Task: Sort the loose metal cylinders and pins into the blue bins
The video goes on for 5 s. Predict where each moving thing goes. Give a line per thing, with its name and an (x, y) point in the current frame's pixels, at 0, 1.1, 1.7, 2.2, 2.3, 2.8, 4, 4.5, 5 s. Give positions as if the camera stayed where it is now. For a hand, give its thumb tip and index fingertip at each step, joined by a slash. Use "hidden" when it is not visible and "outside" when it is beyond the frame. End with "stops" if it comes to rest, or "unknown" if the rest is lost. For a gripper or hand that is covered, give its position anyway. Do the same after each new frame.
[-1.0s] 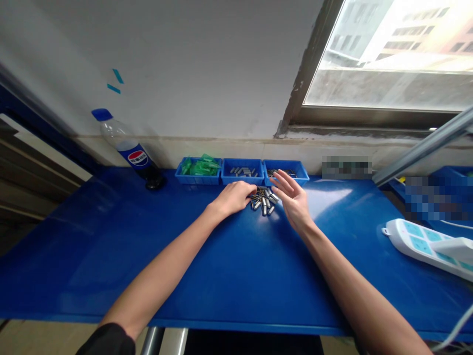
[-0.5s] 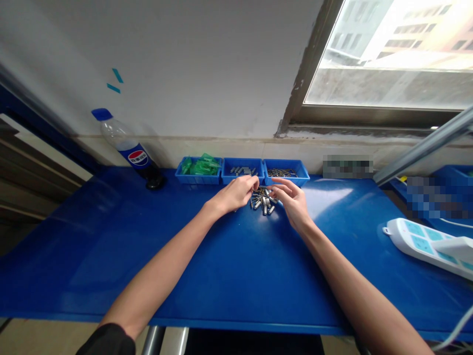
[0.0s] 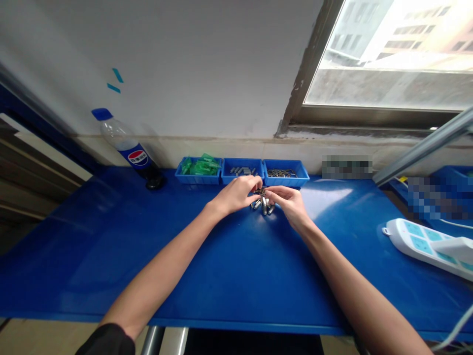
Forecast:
left hand: (258, 196)/(260, 193) (249, 194)/(257, 193) (256, 197)/(260, 191) (244, 199)/(255, 197) (247, 198)/(258, 195) (264, 191)/(264, 190) (252, 199)/(259, 198) (263, 188)/(263, 186) (268, 189)/(261, 187)
right hand: (266, 193)/(265, 191) (273, 187)/(272, 180) (266, 193)/(264, 191) (272, 189)/(274, 178) (272, 189)/(272, 181) (268, 192)/(266, 188) (272, 190)/(271, 178) (269, 191)/(267, 185) (269, 192)/(268, 188)

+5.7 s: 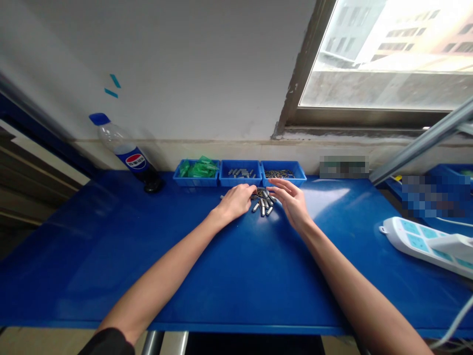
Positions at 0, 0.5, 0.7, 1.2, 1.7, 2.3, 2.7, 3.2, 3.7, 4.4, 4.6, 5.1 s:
small dark metal pin: hidden hidden hidden hidden hidden hidden hidden hidden hidden (261, 191) (270, 183) hidden
left hand: (248, 199)/(256, 196) (249, 194)/(255, 194) (251, 192)/(257, 192) (262, 195)/(263, 190) (253, 200)/(256, 194) (246, 198)/(250, 200) (255, 193)/(258, 192) (252, 202)/(254, 198) (248, 201)/(253, 201) (256, 197)/(257, 193) (245, 198)/(248, 192) (243, 195)/(253, 192)
right hand: (274, 188)/(272, 181) (273, 189)/(270, 184) (273, 189)/(270, 184) (265, 194)/(263, 191) (268, 192)/(267, 186) (273, 189)/(273, 178) (267, 190)/(265, 186) (270, 190)/(268, 185) (272, 188)/(271, 180) (264, 195)/(263, 192) (272, 189)/(271, 181) (272, 188)/(272, 178)

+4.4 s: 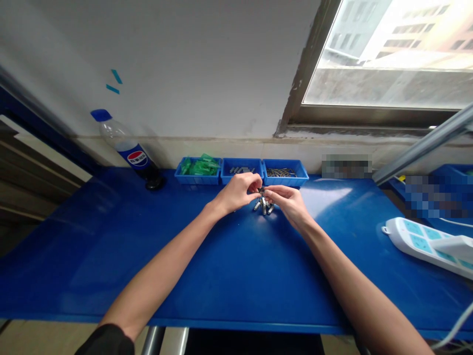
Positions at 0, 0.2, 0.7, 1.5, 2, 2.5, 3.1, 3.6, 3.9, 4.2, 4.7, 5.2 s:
small dark metal pin: (262, 189) (272, 182) hidden hidden hidden hidden hidden hidden hidden hidden hidden hidden
left hand: (258, 195)/(258, 191) (247, 196)/(249, 190) (244, 193)/(255, 191) (260, 194)/(259, 192) (255, 197)/(268, 194) (252, 196)/(264, 193) (265, 188)/(265, 184) (253, 196)/(257, 191) (247, 196)/(254, 198) (250, 192)/(257, 191) (259, 190)/(265, 182) (246, 200)/(255, 190)
right hand: (266, 193)/(264, 190) (274, 187)/(273, 180) (274, 187)/(274, 177) (268, 192)/(268, 188) (280, 183)/(281, 172) (279, 183)/(277, 176) (272, 188)/(268, 184) (272, 188)/(271, 181) (274, 188)/(275, 173) (274, 187)/(273, 177) (268, 192)/(265, 188) (273, 186)/(268, 188)

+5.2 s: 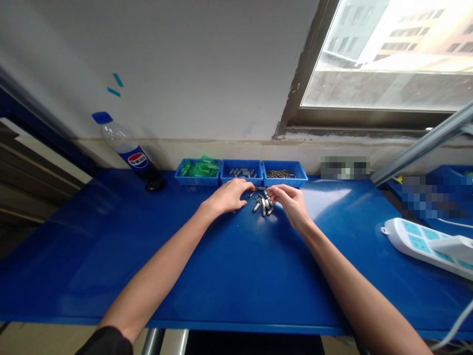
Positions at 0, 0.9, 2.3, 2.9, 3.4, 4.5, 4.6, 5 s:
left hand: (246, 201)/(255, 192) (252, 193)/(259, 190) (252, 195)/(261, 195) (263, 194)/(263, 193) (258, 200)/(264, 197) (263, 191)/(264, 188) (264, 192)/(264, 189) (257, 195)/(261, 192)
right hand: (273, 188)/(268, 189) (274, 187)/(271, 180) (272, 190)/(274, 176) (267, 193)/(265, 191) (277, 186)/(275, 178) (269, 191)/(265, 187) (267, 193)/(264, 190) (270, 190)/(267, 193)

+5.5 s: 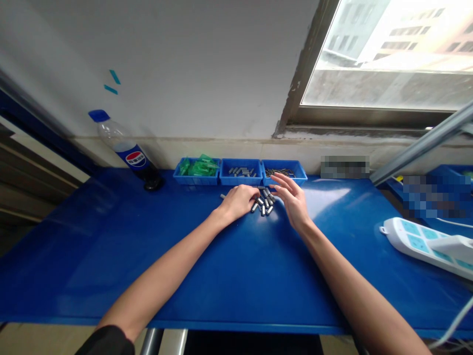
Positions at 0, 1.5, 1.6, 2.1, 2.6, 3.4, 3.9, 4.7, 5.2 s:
left hand: (253, 200)/(260, 200) (250, 200)/(256, 201) (250, 198)/(257, 198) (262, 195)/(262, 190) (244, 196)/(247, 192) (255, 189)/(261, 191) (257, 191)/(262, 187) (257, 194)/(263, 197) (261, 194)/(261, 194)
right hand: (276, 186)/(276, 175) (275, 187)/(272, 181) (276, 187)/(272, 181) (267, 193)/(265, 191) (281, 185)/(279, 173) (275, 187)/(270, 185) (265, 195)/(264, 190) (283, 183)/(281, 175) (281, 182)/(276, 184)

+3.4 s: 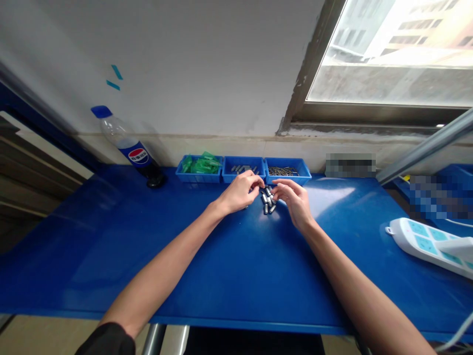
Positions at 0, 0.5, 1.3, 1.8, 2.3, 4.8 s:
left hand: (258, 187)/(264, 189) (260, 189)/(266, 185) (260, 193)/(266, 195) (264, 192)/(264, 192) (267, 192)/(265, 188) (237, 205)/(232, 207)
right hand: (279, 185)/(274, 183) (269, 193)/(267, 188) (287, 181)/(285, 173) (285, 180)/(279, 182) (275, 189)/(272, 187) unknown

